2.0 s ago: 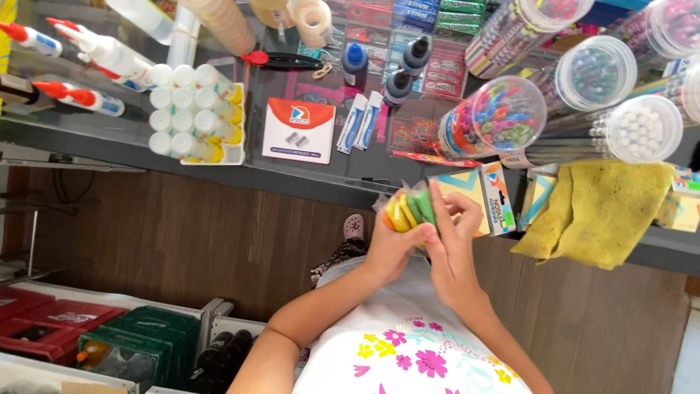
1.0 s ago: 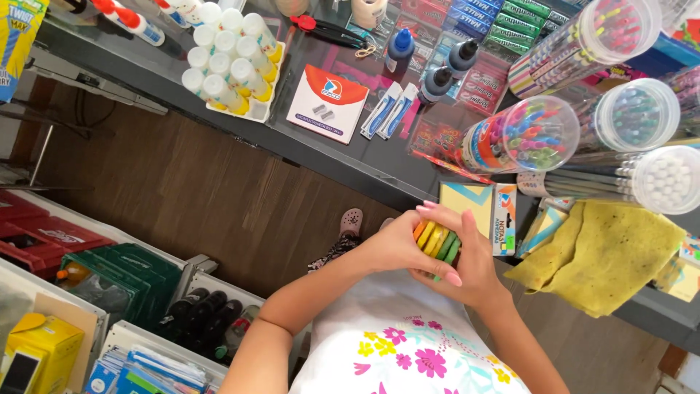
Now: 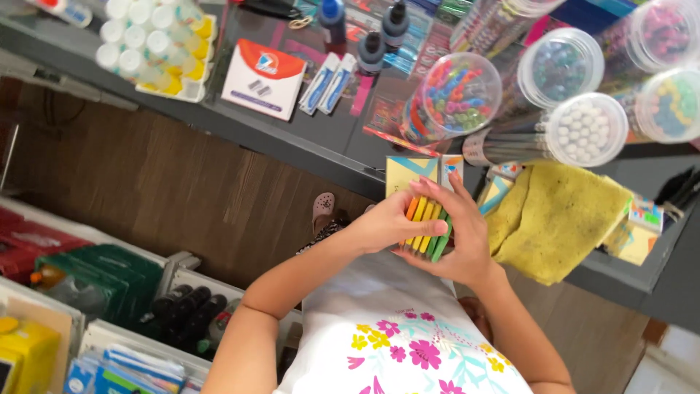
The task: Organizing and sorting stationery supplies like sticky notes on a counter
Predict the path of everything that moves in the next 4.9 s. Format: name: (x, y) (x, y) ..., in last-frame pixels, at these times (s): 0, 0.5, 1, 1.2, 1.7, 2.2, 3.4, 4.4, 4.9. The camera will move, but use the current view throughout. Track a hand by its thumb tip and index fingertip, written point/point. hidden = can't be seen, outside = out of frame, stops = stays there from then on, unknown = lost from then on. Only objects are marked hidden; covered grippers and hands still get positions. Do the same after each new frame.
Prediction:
stack of green, yellow and orange packets: (427, 227) (392, 211) (373, 200) (380, 196) (395, 186) (383, 178) (299, 161) (242, 138) (278, 142)
single orange packet: hidden (417, 293) (439, 274) (429, 235) (364, 216) (366, 196) (282, 173) (226, 163) (254, 151)
thin beige rubber band: (301, 21) (301, 21) (301, 21) (301, 21) (301, 21) (301, 21) (301, 21) outside (312, 120)
left hand: (440, 229)/(441, 213) (418, 233)/(422, 215) (399, 211)/(403, 195) (401, 199)/(402, 183) (352, 161)/(411, 164) (344, 175)/(402, 154) (323, 175)/(317, 155) (247, 133)/(255, 115) (265, 130)/(327, 108)
right hand: (392, 248)/(427, 186) (419, 288)/(429, 256) (422, 266)/(414, 280) (420, 236)/(408, 249) (359, 208)/(361, 202) (358, 192)/(361, 176) (284, 190)/(317, 126) (291, 26)/(284, 22) (313, 120)/(319, 116)

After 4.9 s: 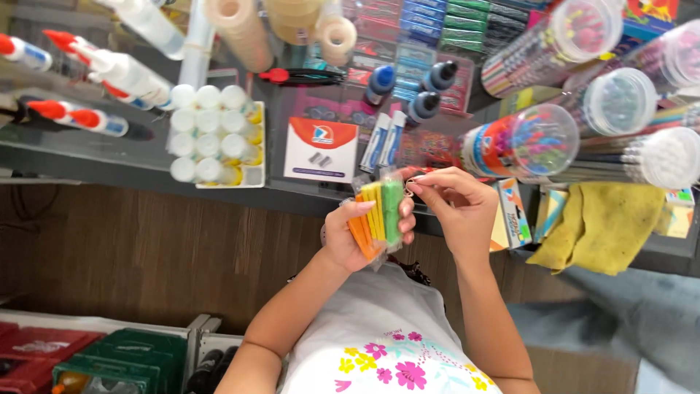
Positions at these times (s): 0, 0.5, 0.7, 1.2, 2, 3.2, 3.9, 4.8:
stack of green, yellow and orange packets: (377, 212) (431, 235) (442, 242) (436, 233) (428, 233) (433, 197) (429, 209) (434, 205)
single orange packet: (359, 228) (406, 250) (418, 254) (411, 243) (404, 240) (413, 206) (407, 219) hidden
thin beige rubber band: (410, 187) (474, 204) (475, 220) (469, 215) (505, 228) (459, 211) (462, 206) (465, 214)
left hand: (370, 206)/(411, 169) (435, 231)/(467, 200) (449, 242)/(482, 208) (445, 229)/(460, 217) (426, 223)/(459, 226) (437, 219)/(426, 179) (432, 211)/(438, 183) (430, 259)/(442, 180)
right hand: (405, 185)/(414, 181) (463, 214)/(487, 199) (472, 220)/(496, 217) (473, 216)/(489, 218) (575, 255)/(569, 275) (428, 214)/(431, 175) (424, 213)/(426, 193) (445, 203)/(438, 181)

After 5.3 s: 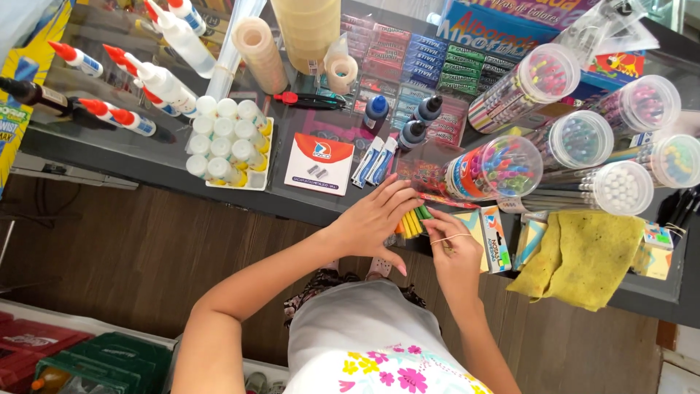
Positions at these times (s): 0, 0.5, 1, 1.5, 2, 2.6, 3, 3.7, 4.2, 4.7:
stack of green, yellow and orange packets: (412, 222) (404, 218) (402, 216) (403, 216) (400, 217) (403, 220) (401, 221) (398, 223) (398, 224) (393, 234)
single orange packet: hidden (385, 229) (388, 225) (387, 226) (387, 223) (393, 231) (392, 231) (390, 236) (391, 236) (379, 245)
thin beige rubber band: (452, 238) (428, 239) (430, 234) (432, 234) (429, 236) (421, 239) (423, 238) (428, 244) (424, 241) (418, 276)
left hand: (405, 278)/(421, 199) (368, 238)/(414, 193) (382, 238)/(397, 195) (384, 237)/(382, 214) (388, 226)/(397, 194) (394, 236)/(416, 179) (393, 231)/(414, 182) (400, 245)/(391, 167) (389, 246)/(390, 169) (419, 237)/(410, 199)
right hand: (426, 227)/(422, 222) (394, 240)/(420, 203) (406, 233)/(409, 198) (404, 234)/(408, 198) (394, 245)/(408, 201) (388, 240)/(423, 192) (392, 241)/(419, 192) (393, 247)/(424, 188) (382, 240)/(408, 192) (373, 245)/(435, 215)

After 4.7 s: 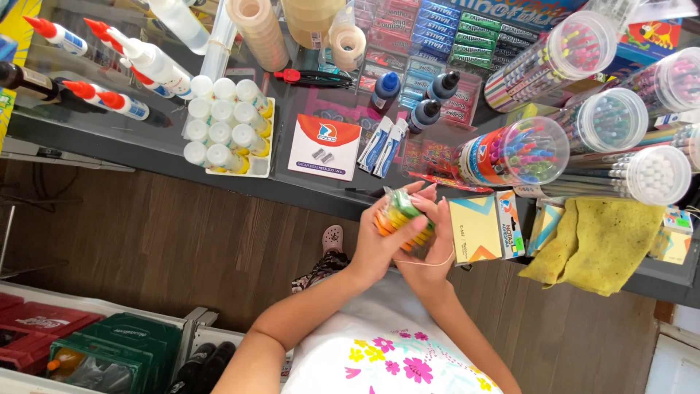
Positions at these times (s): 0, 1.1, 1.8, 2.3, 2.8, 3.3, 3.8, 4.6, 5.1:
stack of green, yellow and orange packets: (402, 220) (427, 243) (456, 231) (413, 218) (441, 233) (444, 239) (452, 245) (435, 246) (432, 227)
single orange packet: (388, 231) (408, 255) (436, 243) (394, 218) (426, 244) (430, 253) (439, 265) (431, 269) (430, 249)
thin beige rubber band: (429, 263) (456, 276) (448, 280) (440, 243) (399, 224) (402, 236) (415, 244) (411, 250) (416, 229)
left hand: (431, 223)/(421, 183) (426, 210)/(447, 207) (432, 288)/(435, 243) (441, 282)/(427, 276) (385, 221)/(404, 195) (426, 283)/(424, 224) (449, 293)/(436, 212) (462, 286)/(432, 205) (448, 278)/(442, 199)
right hand: (381, 231)/(448, 199) (427, 241)/(421, 214) (418, 231)/(451, 198) (386, 223)/(408, 184) (405, 239)/(436, 205) (416, 252)/(435, 215) (470, 266)/(459, 211) (428, 265)/(433, 203) (440, 249)/(457, 187)

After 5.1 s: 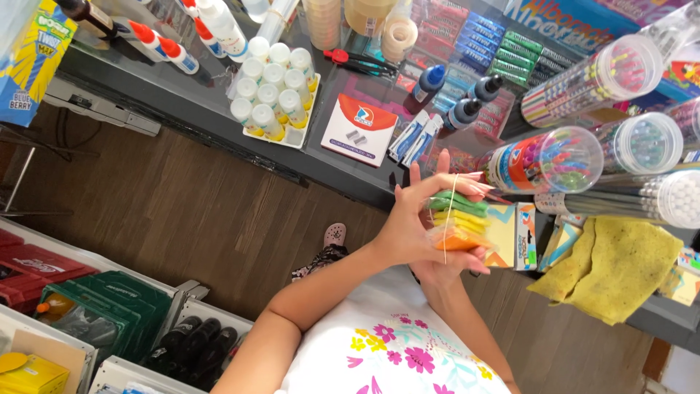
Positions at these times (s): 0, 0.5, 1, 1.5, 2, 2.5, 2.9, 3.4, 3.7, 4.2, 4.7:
stack of green, yellow and orange packets: (458, 222) (449, 225) (421, 225) (409, 237) (379, 215) (391, 220) (413, 209) (417, 191) (434, 192) (426, 222) (421, 269)
single orange packet: (454, 243) (436, 242) (415, 240) (404, 256) (376, 229) (389, 238) (424, 223) (430, 194) (456, 191) (449, 221) (443, 268)
thin beige rubber band: (448, 217) (432, 223) (396, 222) (435, 229) (424, 260) (442, 228) (440, 213) (434, 209) (454, 211) (454, 231) (447, 275)
left hand: (475, 266)/(477, 193) (460, 273)/(470, 185) (433, 226)/(428, 199) (442, 275)/(437, 235) (408, 226)/(394, 197) (434, 233)/(403, 205) (426, 256)/(418, 189) (380, 180)/(417, 156) (443, 212)/(423, 154) (440, 255)/(417, 187) (428, 295)/(417, 239)
right hand: (460, 249)/(486, 192) (436, 254)/(499, 181) (457, 270)/(512, 211) (445, 247)/(429, 240) (464, 276)/(458, 287) (483, 258)/(475, 164) (403, 253)/(416, 175) (408, 206)/(423, 156) (444, 191)/(445, 162) (436, 223)/(438, 186) (424, 282)/(422, 238)

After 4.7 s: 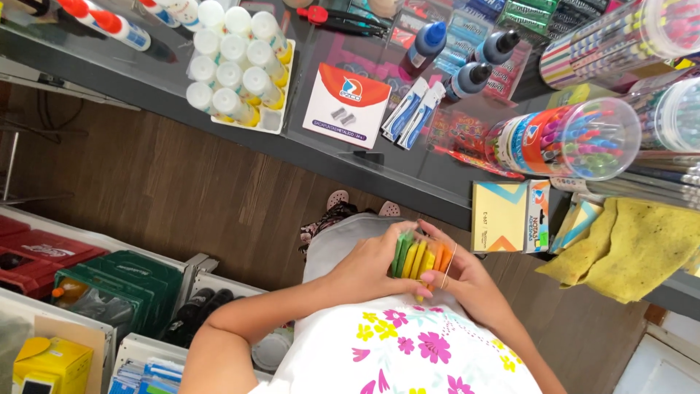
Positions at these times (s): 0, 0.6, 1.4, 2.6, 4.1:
stack of green, yellow and orange packets: (420, 259) (426, 264) (415, 274) (410, 285) (435, 269)
single orange packet: (444, 258) (449, 263) (435, 270) hidden (460, 264)
thin beige rubber band: (448, 266) (455, 268) (437, 282) (429, 293) (420, 275)
left hand: (428, 292)/(416, 225) (418, 292)/(416, 218) (404, 293)/(415, 227) (431, 280)/(433, 270) (416, 272)/(397, 263)
right hand: (423, 274)/(422, 222) (419, 282)/(423, 229) (409, 296)/(405, 260) (400, 299)/(417, 282) (413, 281)/(421, 257)

